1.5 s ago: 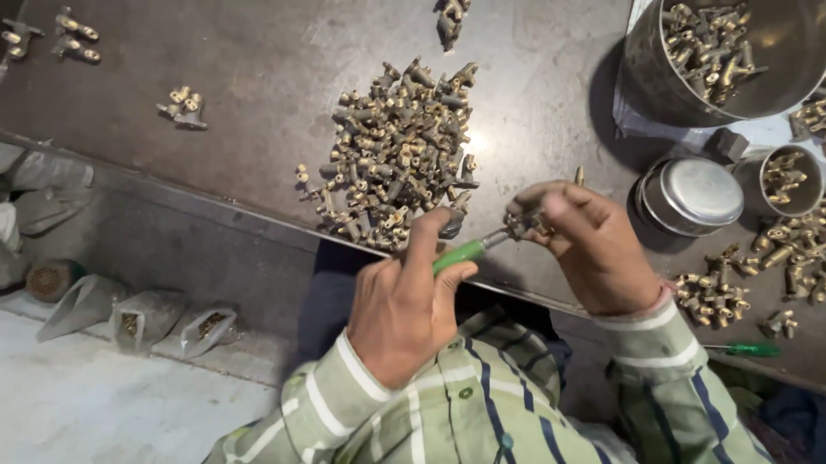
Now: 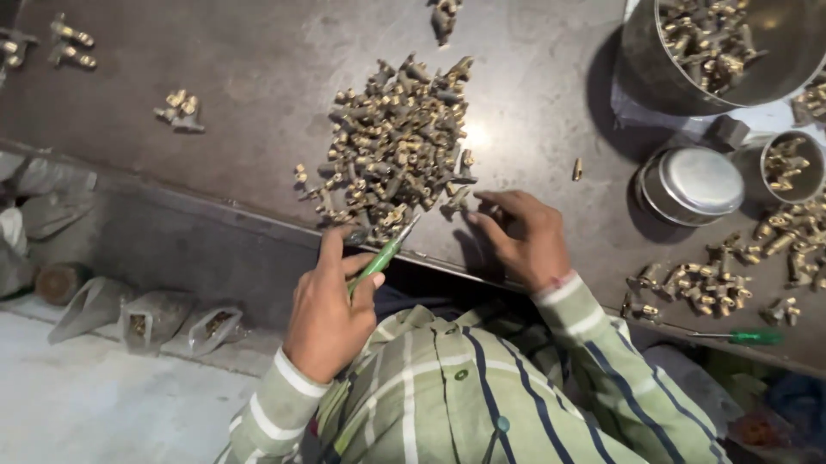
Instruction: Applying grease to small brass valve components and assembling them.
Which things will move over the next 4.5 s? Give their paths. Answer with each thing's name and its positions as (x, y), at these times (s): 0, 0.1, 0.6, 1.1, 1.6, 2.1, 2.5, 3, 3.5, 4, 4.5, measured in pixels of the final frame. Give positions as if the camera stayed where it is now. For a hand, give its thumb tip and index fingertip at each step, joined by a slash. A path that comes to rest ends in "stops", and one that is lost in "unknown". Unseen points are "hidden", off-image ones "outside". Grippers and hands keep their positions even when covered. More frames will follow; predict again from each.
green-handled tool: (382, 258) (378, 265) (441, 246) (410, 274) (395, 278) (445, 274) (394, 283) (423, 269) (483, 272) (590, 306) (600, 321)
brass valve body: (456, 202) (451, 202) (478, 223) (461, 245) (430, 255) (474, 244) hidden hidden hidden hidden hidden
tapered brass valve plug: hidden hidden hidden hidden hidden hidden (463, 235) (496, 212) (531, 187) (526, 212) (536, 226)
left hand: (374, 276)/(357, 226) (368, 281)/(350, 234) (415, 278)/(419, 223) (391, 289)/(397, 243) (380, 298)/(374, 268) (429, 284)/(405, 233) (385, 296)/(360, 258) (416, 277)/(402, 238) (479, 256)/(466, 213) (494, 271)/(504, 199) (500, 275)/(532, 213)
right hand: (476, 217)/(480, 195) (461, 220)/(458, 196) (485, 233)/(484, 213) (458, 254)/(444, 245) (450, 228)/(439, 214) (481, 210)/(465, 191) (515, 189)/(492, 186) (475, 223)/(463, 210) (523, 229)/(491, 224) (557, 259)/(535, 221) (563, 271)/(542, 237)

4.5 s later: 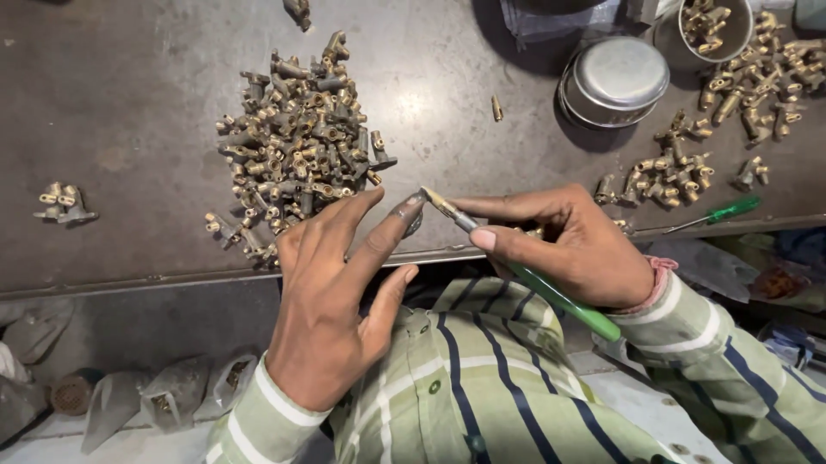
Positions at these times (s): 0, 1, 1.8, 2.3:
green-handled tool: (536, 278) (380, 222) (369, 236) (378, 230)
tapered brass valve plug: (439, 202) (415, 129) hidden hidden
left hand: (412, 273)/(411, 200) (372, 254)/(344, 212) (339, 262)/(314, 224) (345, 265)/(337, 225)
right hand: (480, 240)/(452, 209) (441, 177)/(412, 174) (459, 157)/(440, 153) (458, 148)/(438, 159)

